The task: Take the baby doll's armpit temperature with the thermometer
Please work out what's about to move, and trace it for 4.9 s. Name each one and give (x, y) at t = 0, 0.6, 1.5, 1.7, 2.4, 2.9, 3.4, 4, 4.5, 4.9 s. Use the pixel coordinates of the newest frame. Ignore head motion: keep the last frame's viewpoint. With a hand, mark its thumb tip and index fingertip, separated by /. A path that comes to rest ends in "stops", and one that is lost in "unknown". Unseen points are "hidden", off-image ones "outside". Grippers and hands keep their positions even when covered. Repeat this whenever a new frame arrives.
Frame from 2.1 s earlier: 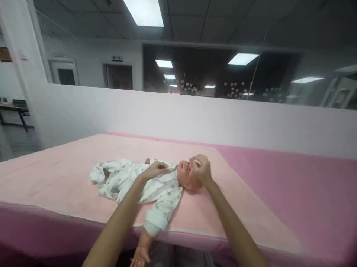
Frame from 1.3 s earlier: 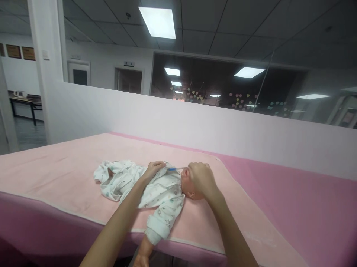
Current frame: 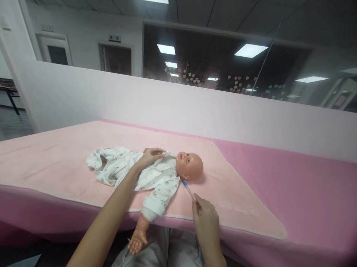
left hand: (164, 156)/(165, 152) (166, 158)/(167, 154) (166, 159)/(170, 159) (166, 165)/(170, 161) (165, 158)/(168, 155) (166, 162)/(167, 160) (165, 161)/(165, 159) stops
right hand: (198, 200)/(193, 195) (172, 162)/(168, 165) (169, 161)/(169, 163) (170, 162)/(167, 162) (169, 162)/(166, 160) (169, 161)/(167, 161) (169, 161)/(167, 161) stops

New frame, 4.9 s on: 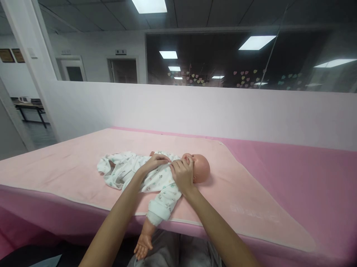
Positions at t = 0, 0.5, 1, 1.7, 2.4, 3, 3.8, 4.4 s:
left hand: (168, 162)/(171, 162) (168, 161)/(171, 162) (165, 158)/(169, 158) (158, 170)/(161, 163) (159, 168)/(160, 165) (158, 170)/(160, 165) (157, 168)/(159, 167) (155, 166)/(157, 165)
right hand: (171, 164)/(172, 166) (169, 164)/(172, 166) (171, 163)/(172, 159) (161, 166)/(161, 168) (162, 167)/(160, 169) (161, 167)/(160, 169) (161, 166)/(159, 168) (157, 169)/(156, 166)

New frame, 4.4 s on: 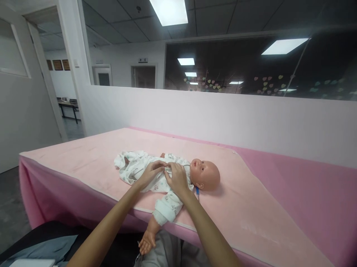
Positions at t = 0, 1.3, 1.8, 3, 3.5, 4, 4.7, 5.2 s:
left hand: (165, 168)/(166, 168) (155, 173)/(157, 172) (154, 173)/(158, 171) (155, 172)/(157, 173) (155, 174)/(156, 172) (153, 173)/(155, 173) (154, 170)/(155, 168) (155, 174)/(156, 171)
right hand: (165, 171)/(165, 168) (158, 170)/(158, 171) (158, 170)/(157, 171) (158, 170)/(157, 171) (159, 170)/(157, 170) (160, 169)/(160, 170) stops

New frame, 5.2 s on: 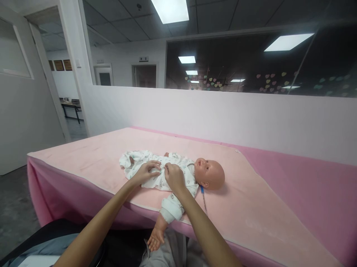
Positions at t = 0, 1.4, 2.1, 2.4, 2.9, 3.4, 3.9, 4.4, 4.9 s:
thermometer with blue tip: (204, 198) (205, 201) (206, 142) (209, 138) (203, 139) (199, 149) (206, 170) (206, 200) (202, 198)
left hand: (160, 173)/(161, 170) (186, 157)/(186, 159) (182, 156)/(183, 157) (182, 157)/(183, 158) (181, 157)/(183, 158) (181, 157)/(183, 158) (182, 159)/(184, 161) (185, 167)/(186, 166) (185, 167)/(186, 167)
right hand: (166, 167)/(165, 169) (217, 215)/(212, 215) (220, 140)/(227, 142) (217, 141)/(227, 143) (215, 137)/(226, 140) (212, 142)/(220, 146) (223, 162)/(233, 181) (208, 202)/(210, 212) (201, 200)/(207, 212)

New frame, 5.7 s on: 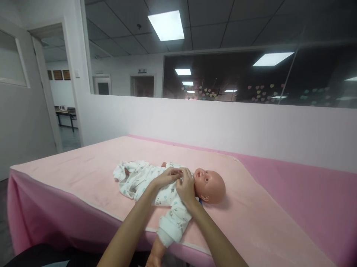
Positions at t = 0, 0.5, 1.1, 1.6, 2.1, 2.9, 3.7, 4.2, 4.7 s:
left hand: (183, 177)/(187, 177) (182, 176)/(181, 178) (180, 173)/(181, 173) (166, 169)/(168, 167) (168, 178)/(169, 179) (167, 177)/(169, 180) (164, 181)/(166, 179) (155, 182)/(158, 183) (156, 182)/(155, 182)
right hand: (181, 181)/(177, 173) (182, 178)/(178, 172) (180, 179)/(176, 168) (173, 183)/(169, 181) (175, 177)/(173, 180) (171, 178)/(171, 182) (172, 180)/(173, 184) stops

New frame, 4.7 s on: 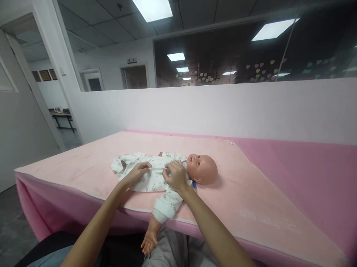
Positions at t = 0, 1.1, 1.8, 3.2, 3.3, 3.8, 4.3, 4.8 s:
thermometer with blue tip: (195, 186) (195, 186) (195, 186) (195, 186) (195, 186) (196, 197) (173, 160) hidden
left hand: (151, 170)/(150, 170) (153, 171)/(153, 170) (152, 172)/(153, 172) (180, 168)/(183, 162) (179, 165)/(181, 161) (170, 153)/(173, 151) (169, 154)/(171, 150) (169, 155)/(170, 153)
right hand: (166, 168)/(166, 171) (166, 168)/(167, 171) (166, 168)/(167, 171) (191, 185)/(189, 183) (197, 202)/(196, 200) (210, 209)/(204, 208) (183, 153)/(179, 152) (176, 156)/(171, 157)

